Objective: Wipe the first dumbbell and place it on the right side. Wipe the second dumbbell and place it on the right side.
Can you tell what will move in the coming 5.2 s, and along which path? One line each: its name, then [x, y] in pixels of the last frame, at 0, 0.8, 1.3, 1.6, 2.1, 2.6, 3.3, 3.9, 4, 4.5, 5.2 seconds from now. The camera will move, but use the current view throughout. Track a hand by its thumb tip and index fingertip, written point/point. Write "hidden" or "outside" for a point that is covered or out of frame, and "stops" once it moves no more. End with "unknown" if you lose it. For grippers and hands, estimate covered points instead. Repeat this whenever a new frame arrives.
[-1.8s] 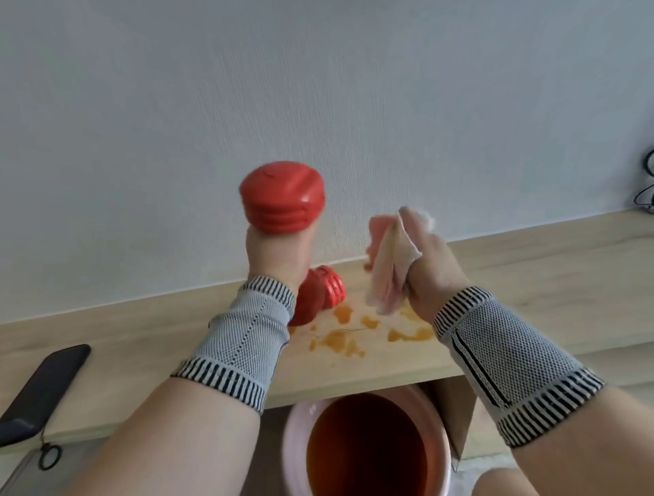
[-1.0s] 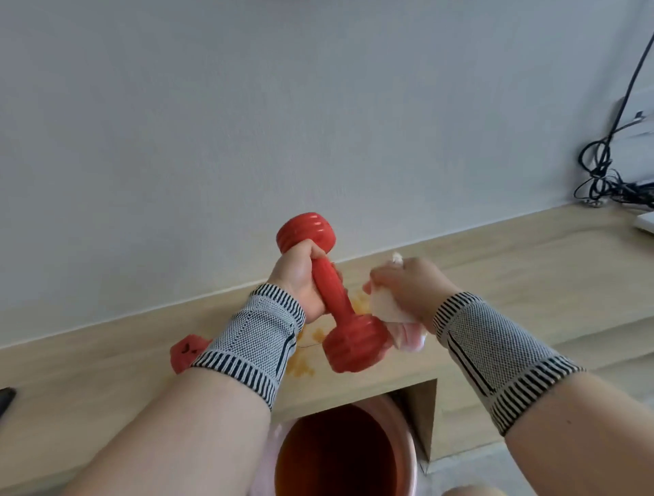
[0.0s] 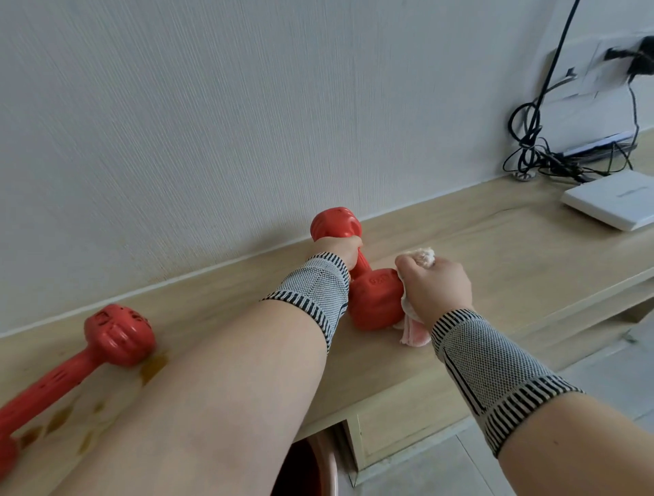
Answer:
red dumbbell: [358, 266] [371, 255] stops
red dumbbell: [49, 390] [49, 390] [49, 390] [49, 390] [49, 390] [81, 373] [123, 350] [126, 354] [116, 361] [126, 357] [142, 369]
pink and white cloth: [412, 300] [292, 276] outside outside outside outside [28, 430] [34, 427] [55, 363] [73, 351] [85, 372]
left hand: [369, 238]/[343, 247] [301, 233]/[296, 260] outside outside outside outside outside outside outside outside outside
right hand: [407, 265]/[416, 285] [243, 305]/[296, 209] [1, 369]/[33, 366] outside outside outside [14, 418]/outside [45, 424]/outside [98, 388]/[45, 382] [98, 390]/[68, 358] [113, 403]/[85, 378]

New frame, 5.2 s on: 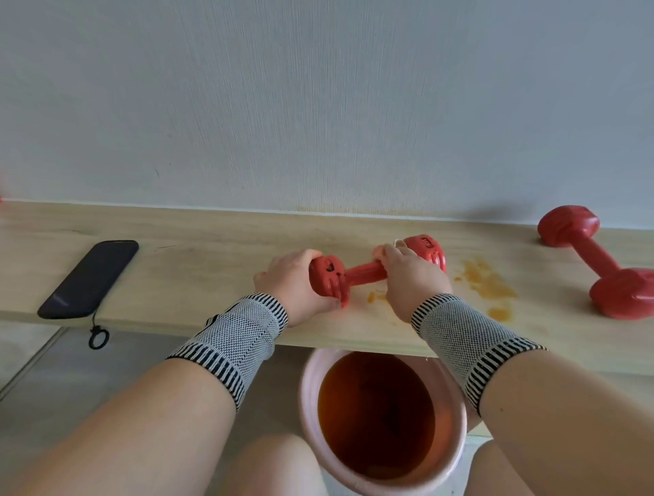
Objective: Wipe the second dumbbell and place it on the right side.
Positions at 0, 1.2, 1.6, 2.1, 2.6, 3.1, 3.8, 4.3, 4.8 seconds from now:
red dumbbell: [372, 271] [392, 275] [392, 276] [396, 275] [394, 277] [390, 270] [394, 272] [388, 259] [385, 260]
pink and white cloth: [386, 253] [404, 258] [402, 259] [408, 260] [408, 260] [393, 257] [415, 279] [391, 284] [388, 266]
left hand: [349, 303]/[325, 255] [367, 306]/[352, 256] [368, 307]/[353, 256] [369, 306]/[355, 257] [369, 297]/[352, 256] [366, 299]/[353, 252] [369, 301]/[356, 257] [355, 267]/[344, 238] [353, 263]/[342, 238]
right hand: [402, 280]/[381, 257] [416, 290]/[392, 259] [420, 294]/[389, 263] [431, 293]/[406, 261] [426, 293]/[410, 255] [410, 285]/[381, 259] [428, 270]/[418, 253] [393, 275]/[392, 282] [385, 245]/[377, 241]

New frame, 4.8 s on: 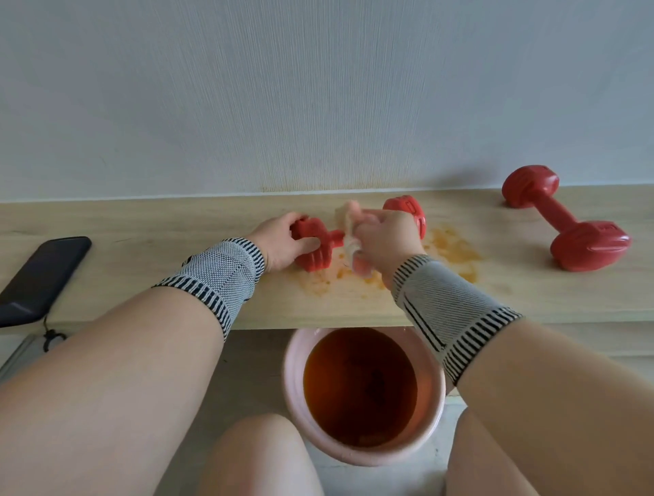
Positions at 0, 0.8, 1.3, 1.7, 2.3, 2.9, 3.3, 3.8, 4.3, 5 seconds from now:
red dumbbell: [356, 235] [354, 237] [359, 237] [351, 229] [342, 226] [346, 230] [342, 235] [349, 243] [368, 261] [402, 253]
pink and white cloth: [354, 240] [361, 220] [369, 223] [337, 243] [334, 244] [324, 232] [360, 246] [381, 245] [418, 246] [387, 292]
left hand: [319, 240]/[307, 215] [321, 237]/[312, 226] [337, 275]/[311, 223] [327, 248]/[305, 224] [321, 255]/[294, 231] [314, 252]/[297, 246] [323, 261]/[299, 237] [326, 277]/[307, 228] [331, 291]/[313, 241] [364, 259]/[372, 262]
right hand: [349, 218]/[341, 215] [375, 240]/[352, 228] [381, 240]/[365, 224] [340, 252]/[332, 233] [335, 250]/[339, 229] [335, 236]/[325, 222] [356, 238]/[370, 225] [381, 239]/[378, 235] [427, 235]/[417, 239] [399, 288]/[379, 259]

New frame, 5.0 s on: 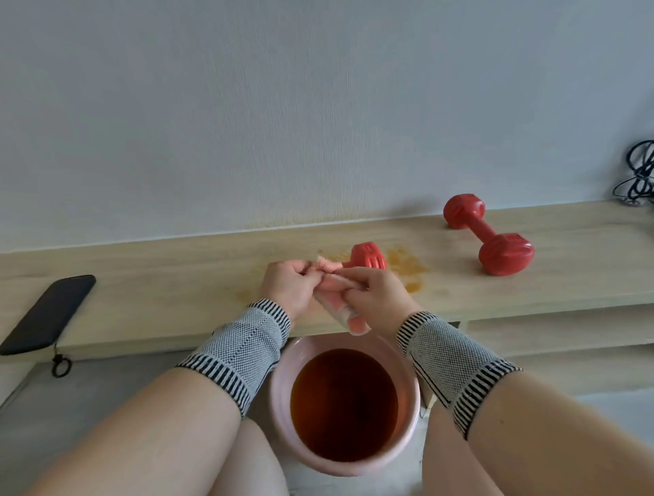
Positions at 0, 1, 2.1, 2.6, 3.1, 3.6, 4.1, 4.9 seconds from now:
red dumbbell: [347, 265] [325, 273] [301, 234] [285, 234] [279, 236] [279, 243] [261, 240] [275, 235]
pink and white cloth: [339, 297] [418, 259] [331, 251] [311, 262] [307, 270] [334, 255] [324, 262] [303, 273]
left hand: [320, 272]/[327, 274] [326, 253]/[326, 268] [318, 233]/[311, 228] [301, 228]/[294, 228] [298, 233]/[290, 231] [299, 236]/[288, 237] [274, 226]/[273, 235] [285, 221]/[280, 223]
right hand: [346, 292]/[331, 271] [414, 231]/[401, 242] [318, 239]/[327, 254] [301, 253]/[310, 266] [298, 265]/[298, 268] [313, 234]/[320, 247] [303, 247]/[319, 266] [291, 267]/[299, 274]

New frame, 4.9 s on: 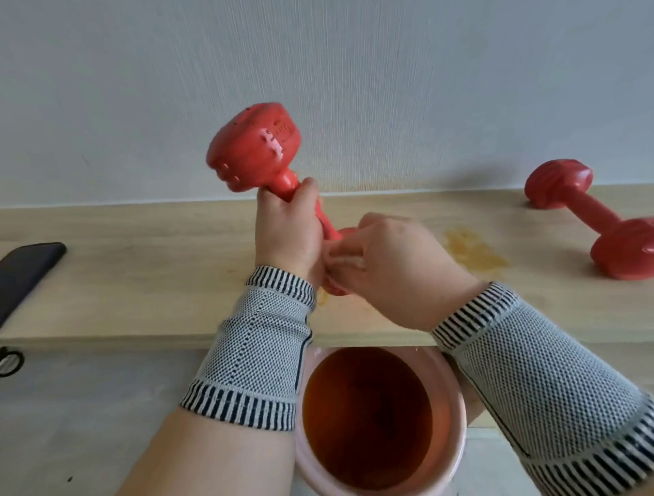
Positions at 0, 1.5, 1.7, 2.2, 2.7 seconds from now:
red dumbbell: [298, 200] [256, 212] [248, 217] [236, 220] [254, 219]
pink and white cloth: [338, 261] [371, 220] [363, 221] [403, 219] [354, 235]
left hand: [314, 178]/[307, 181] [265, 168]/[270, 192] [259, 173]/[264, 197] [243, 173]/[246, 200] [271, 181]/[269, 203]
right hand: [322, 251]/[332, 262] [346, 207]/[351, 215] [340, 211]/[349, 219] [380, 189]/[389, 185] [334, 221]/[339, 232]

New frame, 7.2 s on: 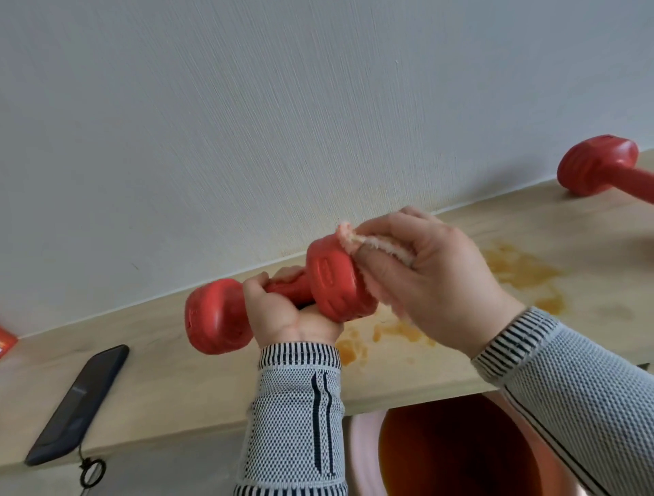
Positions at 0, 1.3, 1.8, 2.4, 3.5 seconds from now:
red dumbbell: [283, 295] [261, 289] [248, 289] [241, 287] [269, 266]
pink and white cloth: [376, 258] [355, 296] [361, 293] [388, 328] [409, 321]
left hand: [273, 266]/[271, 286] [268, 257]/[268, 267] [253, 260]/[251, 277] [247, 253]/[258, 273] [265, 221]/[281, 248]
right hand: [348, 244]/[349, 246] [350, 292]/[332, 279] [361, 287]/[345, 282] [365, 293]/[384, 279] [376, 268]/[382, 281]

